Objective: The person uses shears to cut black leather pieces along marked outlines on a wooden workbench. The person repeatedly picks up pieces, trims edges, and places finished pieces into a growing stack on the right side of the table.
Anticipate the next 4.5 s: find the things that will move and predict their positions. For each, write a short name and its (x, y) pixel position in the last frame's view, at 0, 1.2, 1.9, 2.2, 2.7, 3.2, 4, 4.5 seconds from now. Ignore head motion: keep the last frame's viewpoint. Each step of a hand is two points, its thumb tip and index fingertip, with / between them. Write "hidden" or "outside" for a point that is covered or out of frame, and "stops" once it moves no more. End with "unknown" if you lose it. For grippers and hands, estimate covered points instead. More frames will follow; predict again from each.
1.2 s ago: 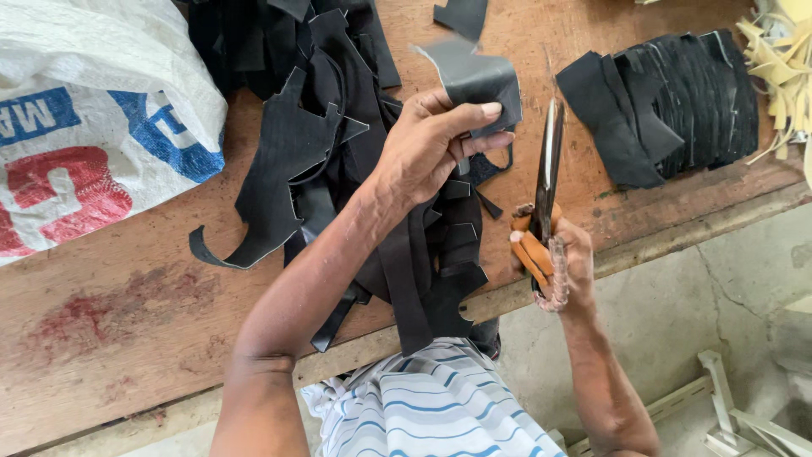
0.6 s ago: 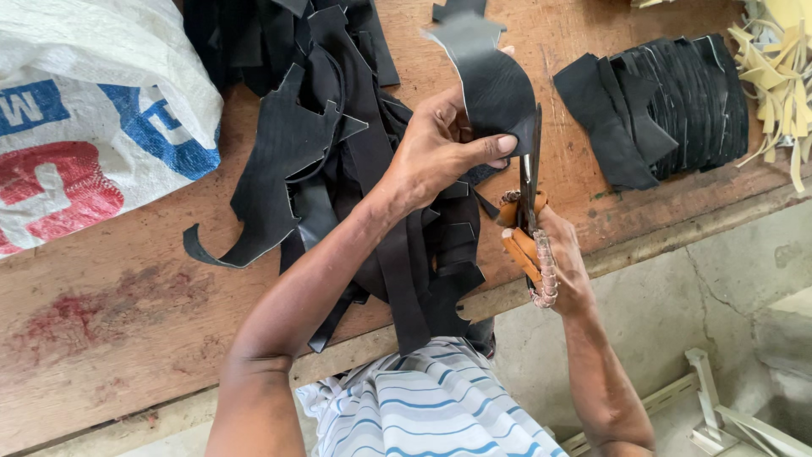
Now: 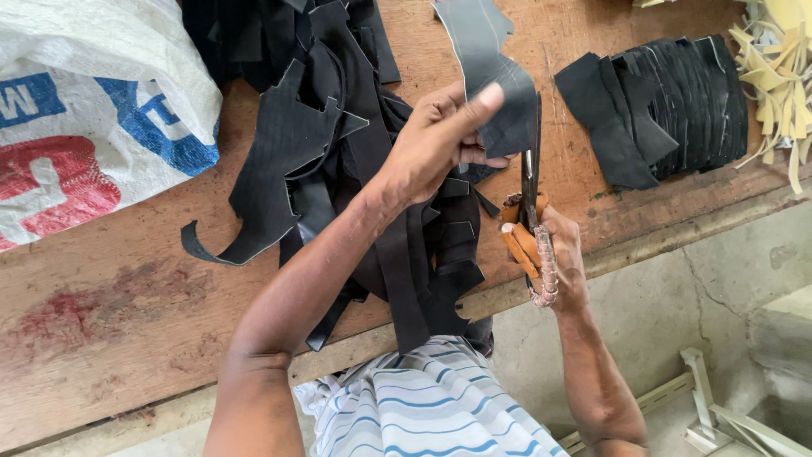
marked black leather piece: (492, 74) (495, 88) (495, 86) (495, 87) (499, 85) (505, 83) stops
left hand: (495, 101)/(508, 100) (511, 139)/(510, 92) (510, 141)/(512, 87) (511, 142)/(510, 84) (510, 137)/(510, 83) (519, 135)/(500, 119) (518, 132)/(523, 97) (513, 139)/(518, 108)

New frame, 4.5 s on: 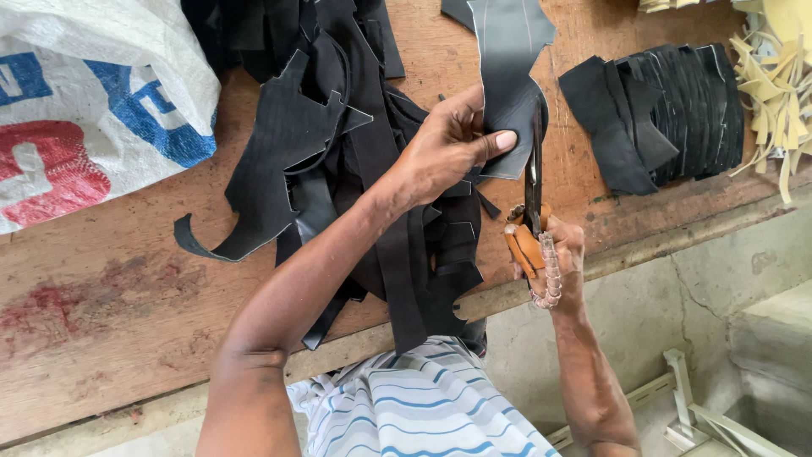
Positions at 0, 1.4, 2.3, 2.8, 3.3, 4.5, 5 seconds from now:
marked black leather piece: (509, 81) (518, 91) (513, 104) (522, 104) (522, 106) (534, 112) (538, 118)
left hand: (515, 137)/(520, 106) (513, 130)/(522, 79) (509, 128)/(516, 78) (516, 133)/(523, 71) (513, 137)/(519, 68) (519, 137)/(525, 65) (520, 142)/(527, 70)

